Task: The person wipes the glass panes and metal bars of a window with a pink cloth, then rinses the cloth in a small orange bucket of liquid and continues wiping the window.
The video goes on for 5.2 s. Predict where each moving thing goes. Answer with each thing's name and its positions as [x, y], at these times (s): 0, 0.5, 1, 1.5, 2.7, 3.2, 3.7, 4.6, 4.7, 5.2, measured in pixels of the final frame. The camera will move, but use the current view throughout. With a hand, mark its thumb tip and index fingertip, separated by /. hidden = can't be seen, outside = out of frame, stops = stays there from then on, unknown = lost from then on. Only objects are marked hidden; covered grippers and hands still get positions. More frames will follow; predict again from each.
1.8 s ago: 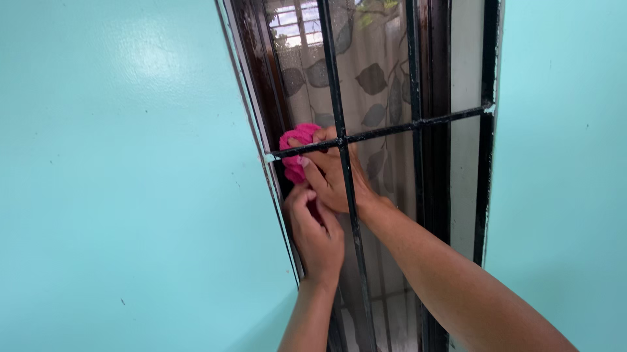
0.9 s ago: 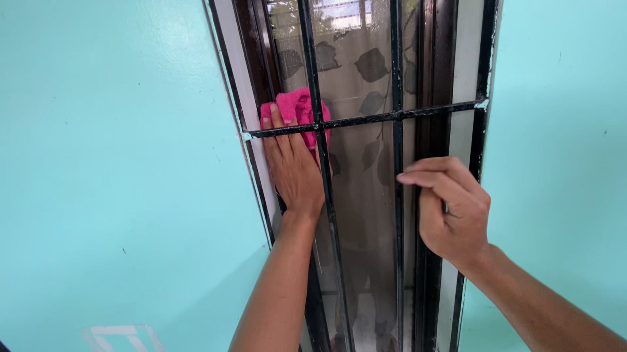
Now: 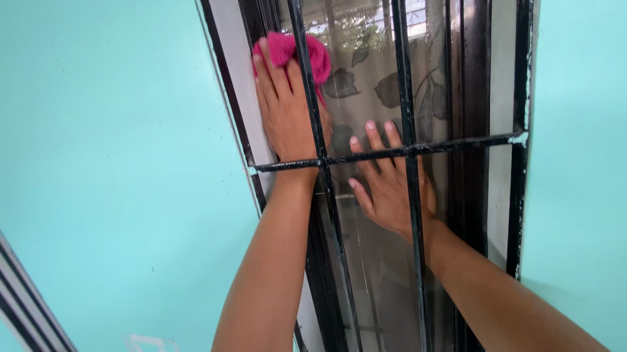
pink cloth: [296, 59] [314, 173] [310, 125] [302, 117] [322, 216] [314, 153] [320, 209] [308, 150] [313, 150] [327, 193]
left hand: [308, 92]/[286, 56] [333, 200]/[314, 172] [325, 159]/[310, 124] [321, 154]/[304, 122] [329, 245]/[323, 222] [340, 196]/[318, 160] [347, 235]/[328, 200] [338, 180]/[316, 136] [333, 176]/[317, 137] [327, 230]/[329, 191]
right hand: [353, 182]/[354, 141] [359, 170]/[355, 135] [358, 174]/[355, 136] [356, 178]/[353, 142] [358, 178]/[359, 142] [378, 195]/[360, 159] [351, 232]/[334, 210] [352, 196]/[340, 165] [358, 197]/[343, 169] [342, 225]/[339, 189]

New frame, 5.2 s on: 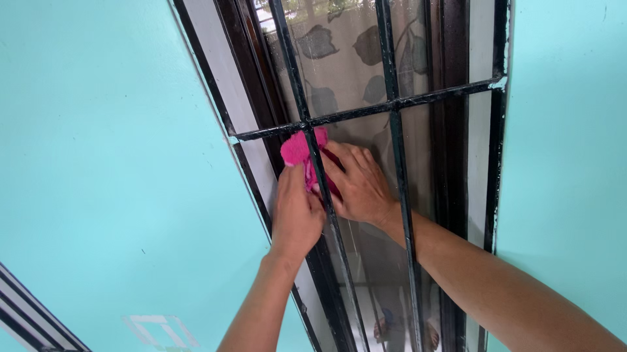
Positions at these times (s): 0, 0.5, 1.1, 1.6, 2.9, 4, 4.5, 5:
pink cloth: [307, 156] [308, 175] [282, 73] [319, 183] [363, 105] [373, 139] [386, 139] [390, 120]
left hand: [309, 192]/[308, 155] [328, 213]/[313, 180] [303, 115]/[276, 62] [325, 216]/[317, 173] [320, 122]/[300, 97] [317, 127]/[301, 96] [321, 126]/[305, 96] [329, 124]/[304, 97]
right hand: [324, 186]/[318, 151] [332, 194]/[322, 180] [352, 166]/[334, 138] [357, 155]/[340, 132] [354, 131]/[349, 91] [368, 164]/[359, 131] [382, 161]/[380, 125] [377, 138]/[397, 91]

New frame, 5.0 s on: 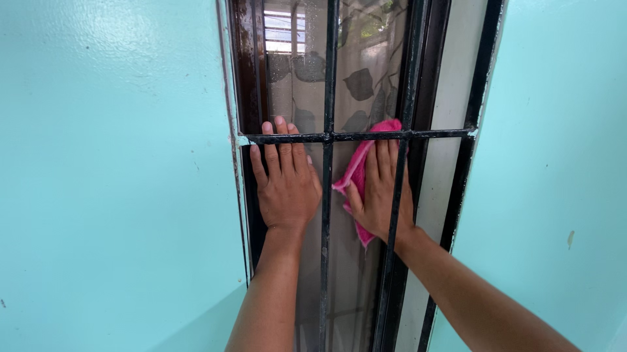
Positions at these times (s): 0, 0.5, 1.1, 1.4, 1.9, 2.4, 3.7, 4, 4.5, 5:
pink cloth: [364, 168] [366, 184] [375, 180] [372, 143] [377, 133] [392, 169] [388, 169] [402, 116] [402, 120] [415, 238]
left hand: [306, 159]/[289, 125] [307, 160]/[289, 126] [313, 160]/[289, 126] [316, 161]/[291, 128] [316, 161]/[292, 127] [315, 161]/[290, 127] [317, 159]/[293, 127] [318, 160]/[294, 127] [315, 162]/[292, 129] [308, 187]/[305, 166]
right hand: [349, 183]/[376, 143] [351, 203]/[372, 163] [343, 197]/[376, 165] [348, 166]/[372, 131] [358, 154]/[384, 117] [394, 188]/[402, 144] [364, 184]/[393, 150] [368, 138]/[409, 104] [386, 147]/[404, 104] [419, 227]/[403, 206]

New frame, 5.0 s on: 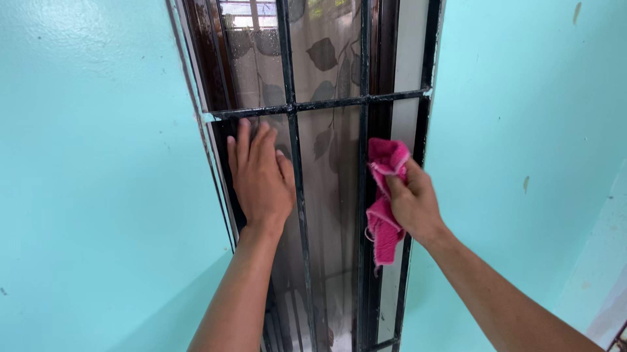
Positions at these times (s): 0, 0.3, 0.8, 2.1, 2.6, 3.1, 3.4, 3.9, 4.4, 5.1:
pink cloth: [385, 191] [423, 129] [376, 93] [328, 137] [316, 209] [320, 188] [311, 155] [313, 172] [315, 204] [254, 178]
left hand: [276, 153]/[271, 132] [284, 163]/[295, 153] [294, 111]/[286, 106] [290, 137]/[285, 103] [296, 134]/[277, 100] [269, 137]/[278, 102] [284, 131]/[280, 101] [268, 137]/[279, 101] [264, 135]/[277, 102] [237, 156]/[248, 125]
right hand: [387, 179]/[372, 161] [425, 132]/[415, 118] [366, 117]/[376, 77] [316, 154]/[322, 133] [315, 204]/[308, 207] [319, 179]/[309, 177] [307, 135]/[298, 140] [314, 166]/[304, 172] [312, 206]/[309, 199] [249, 192]/[235, 183]

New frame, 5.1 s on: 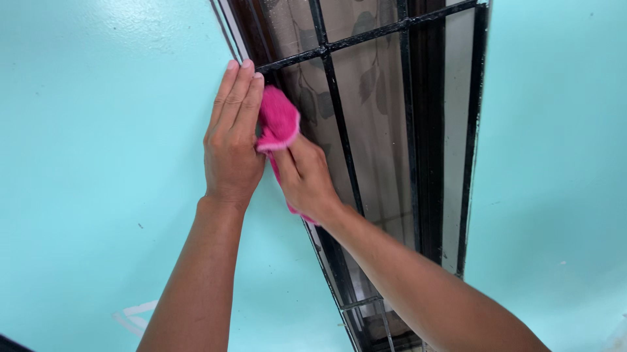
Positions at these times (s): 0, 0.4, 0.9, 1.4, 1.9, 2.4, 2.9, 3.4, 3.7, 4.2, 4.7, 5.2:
pink cloth: [279, 132] [283, 144] [295, 209] [301, 229] [299, 221] [308, 126] [338, 203] [329, 146] [338, 213] [405, 148] [394, 173] [386, 135]
left hand: [260, 111]/[263, 77] [239, 116]/[264, 80] [239, 119]/[246, 79] [242, 126]/[251, 82] [245, 119]/[251, 79] [253, 102]/[247, 63] [307, 61]/[290, 43] [300, 58]/[292, 45] [297, 67]/[292, 49] [309, 63]/[298, 43] [301, 69]/[290, 48] [298, 69]/[285, 46]
right hand: [276, 147]/[262, 138] [282, 144]/[274, 152] [293, 221]/[282, 226] [299, 244]/[288, 235] [296, 230]/[286, 224] [295, 137]/[292, 118] [330, 202]/[332, 190] [315, 102]/[311, 96] [339, 195]/[332, 194] [410, 126]/[403, 126] [395, 156]/[389, 157] [391, 92]/[385, 101]

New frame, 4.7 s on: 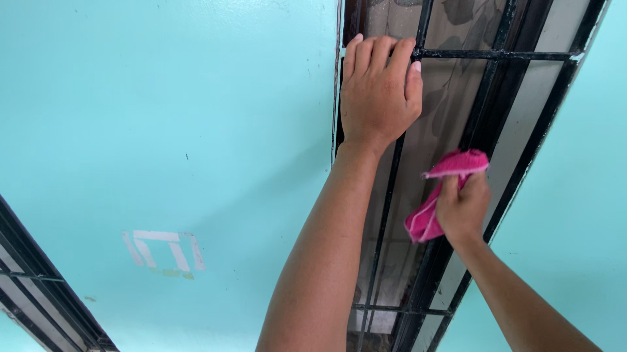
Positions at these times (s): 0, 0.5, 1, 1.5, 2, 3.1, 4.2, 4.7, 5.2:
pink cloth: [447, 186] [456, 148] [444, 174] [459, 136] [433, 211] [464, 79] [517, 102] [529, 98] [566, 106]
left hand: [414, 64]/[409, 44] [411, 64]/[406, 40] [407, 91]/[448, 36] [413, 89]/[449, 32] [410, 89]/[446, 31] [422, 85]/[432, 27] [412, 77]/[429, 28] [428, 80]/[457, 23] [423, 77]/[451, 30]
right hand: [454, 170]/[446, 171] [474, 110]/[465, 117] [455, 141]/[447, 145] [474, 90]/[459, 98] [441, 183]/[431, 188] [457, 74]/[454, 55] [515, 56]/[517, 53] [516, 66]/[519, 57] [554, 57]/[566, 43]

